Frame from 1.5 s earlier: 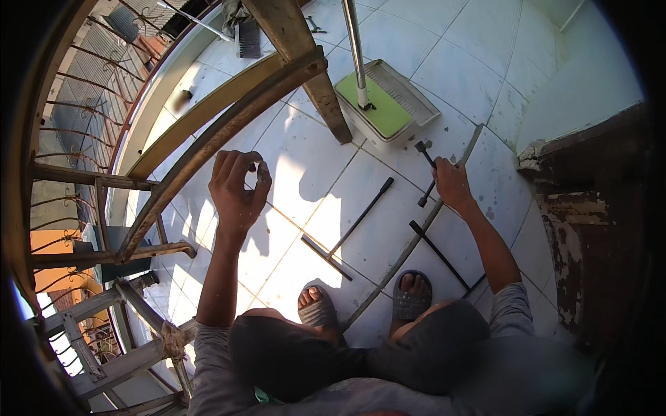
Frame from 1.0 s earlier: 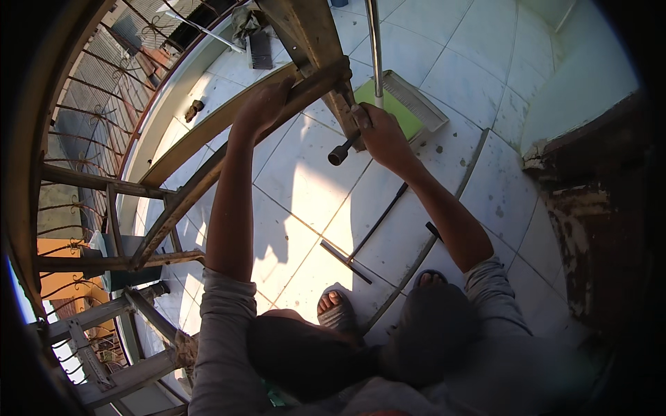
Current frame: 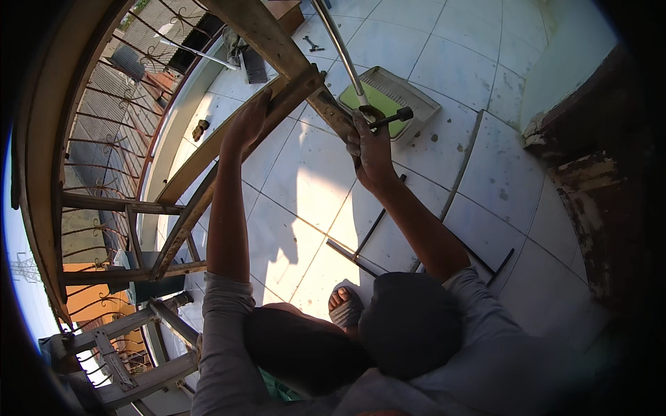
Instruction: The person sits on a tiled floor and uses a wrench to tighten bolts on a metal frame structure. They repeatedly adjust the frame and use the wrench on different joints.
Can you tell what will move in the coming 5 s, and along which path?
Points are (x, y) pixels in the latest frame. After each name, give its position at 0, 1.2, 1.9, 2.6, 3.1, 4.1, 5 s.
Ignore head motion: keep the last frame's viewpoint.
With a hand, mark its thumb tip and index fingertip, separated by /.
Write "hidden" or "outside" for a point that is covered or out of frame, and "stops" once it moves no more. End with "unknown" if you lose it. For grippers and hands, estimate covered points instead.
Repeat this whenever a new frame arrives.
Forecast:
black Y-shaped socket wrench: (370, 125) (346, 118) (343, 135) (449, 174) (435, 168) stops
long T-handle socket wrench: (373, 229) (373, 229) (373, 229) (379, 213) (352, 165) (355, 157) (356, 220)
left hand: (266, 92)/(268, 104) (267, 105)/(270, 88) (268, 99)/(270, 86) (387, 217)/(380, 214) (362, 167)/(359, 169) (266, 97)/(272, 116) (239, 251)/(242, 246)
right hand: (360, 110)/(362, 108) (331, 105)/(329, 103) (345, 113)/(346, 113) (451, 178)/(454, 165) (372, 187)/(366, 184) (374, 148)/(362, 152) (376, 217)/(373, 211)

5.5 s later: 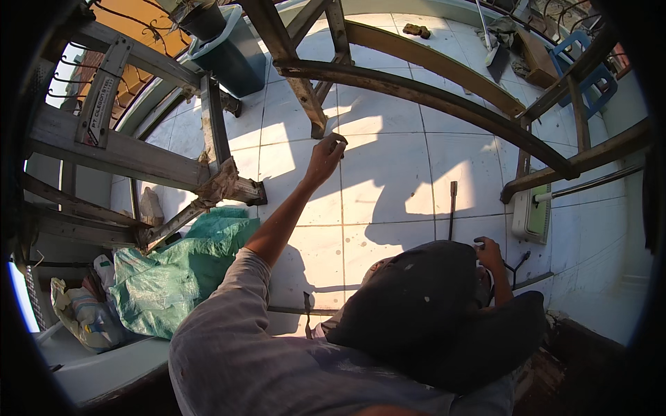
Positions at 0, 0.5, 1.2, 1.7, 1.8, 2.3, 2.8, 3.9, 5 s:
small open-ended spanner: hidden hidden (538, 109) (551, 137) (555, 155) (554, 218) (553, 222) (570, 192) (551, 190)
left hand: (343, 146)/(345, 146) (553, 138)/(556, 136) (543, 138)/(521, 139) (541, 137)/(521, 141) (541, 141)/(521, 141) (547, 143)/(526, 151) (559, 154)/(545, 146) (552, 160)/(531, 154) (552, 161)/(531, 152)
right hand: (474, 248)/(476, 241) (547, 269)/(544, 274) (536, 123)/(535, 114) (551, 140)/(550, 139) (556, 156)/(556, 154) (556, 200)/(562, 192) (551, 233)/(555, 227) (563, 195)/(563, 187) (546, 192)/(541, 186)

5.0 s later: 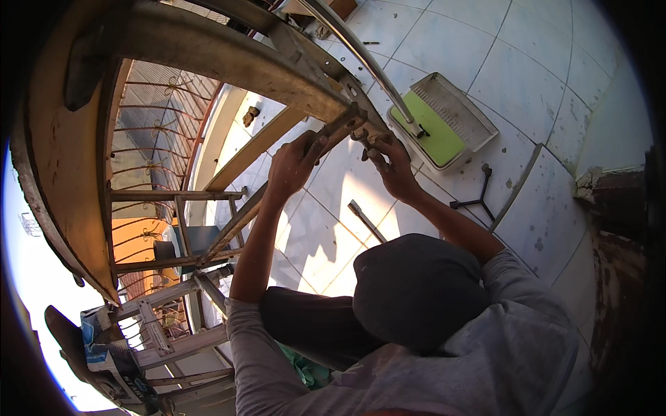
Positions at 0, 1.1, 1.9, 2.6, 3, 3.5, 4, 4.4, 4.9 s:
small open-ended spanner: (369, 145) (369, 117) (349, 166) (360, 157) (350, 156) (357, 145) (374, 119) (350, 151) (360, 141)
left hand: (324, 140)/(316, 152) (321, 140)/(314, 154) (351, 169)/(338, 165) (307, 176)/(301, 178) (296, 157)/(293, 164) (296, 154)/(289, 169) (304, 147)/(301, 139) (324, 130)/(320, 117) (316, 130)/(320, 122)
right hand: (371, 151)/(367, 149) (367, 119)/(358, 115) (350, 173)/(343, 168) (360, 157)/(357, 178) (347, 153)/(353, 173) (352, 142)/(359, 159) (372, 122)/(381, 114) (349, 144)/(348, 164) (355, 137)/(355, 152)

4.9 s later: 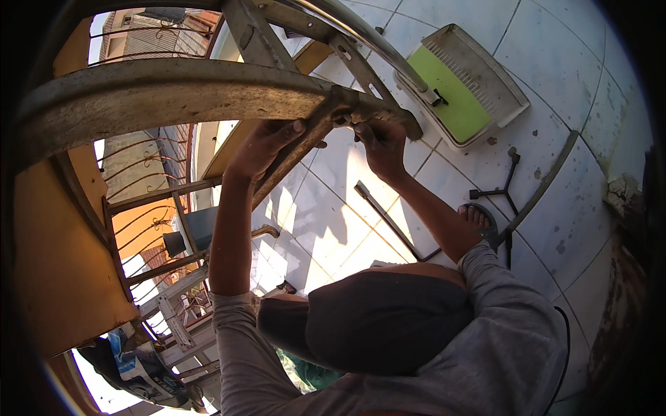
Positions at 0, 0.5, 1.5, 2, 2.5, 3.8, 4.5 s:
small open-ended spanner: (360, 127) (364, 121) (353, 96) (344, 79) (385, 85) (384, 109) (355, 103)
left hand: (301, 122)/(308, 105) (305, 114)/(314, 103) (307, 101)/(319, 88) (315, 106)/(333, 90) (317, 103)/(336, 88) (317, 110)/(333, 94) (328, 107)/(348, 94)
right hand: (354, 122)/(356, 137) (355, 119)/(360, 132) (329, 113)/(336, 118) (353, 74)/(347, 61) (389, 94)/(396, 86) (389, 112)/(391, 114) (350, 104)/(339, 97)

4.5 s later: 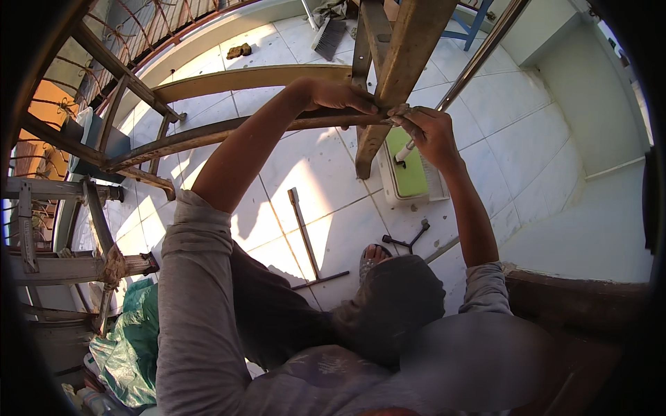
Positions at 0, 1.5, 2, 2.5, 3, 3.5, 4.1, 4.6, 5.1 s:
small open-ended spanner: (401, 122) (421, 116) (415, 138) (402, 109) (408, 116) (413, 124) (402, 111) (392, 170) (402, 264)
left hand: (378, 111)/(376, 114) (377, 108)/(374, 109) (373, 98)/(377, 101) (365, 93)/(363, 97) (365, 97)/(358, 95) (368, 98)/(371, 102) (356, 97)/(359, 94) (314, 79)/(311, 81) (216, 247)/(211, 235)
right hand: (396, 120)/(395, 112) (416, 117)/(409, 117) (427, 145)/(425, 137) (425, 111)/(421, 109) (404, 114)/(405, 114) (419, 129)/(420, 128) (408, 111)/(413, 109) (395, 180)/(395, 176) (401, 259)/(393, 264)

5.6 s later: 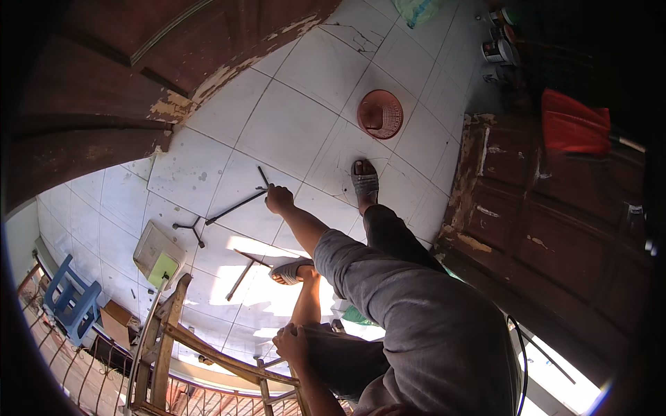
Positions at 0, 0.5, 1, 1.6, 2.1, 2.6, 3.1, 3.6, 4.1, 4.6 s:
small open-ended spanner: (265, 189) (485, 163) (522, 131) hidden hidden outside outside outside outside outside
left hand: (300, 328)/(293, 326) (481, 168)/(471, 158) unknown
right hand: (268, 197)/(273, 193) (478, 171)/(478, 177) (518, 126)/(515, 140) (513, 72)/(511, 80) (534, 18)/(530, 18) outside outside outside outside outside

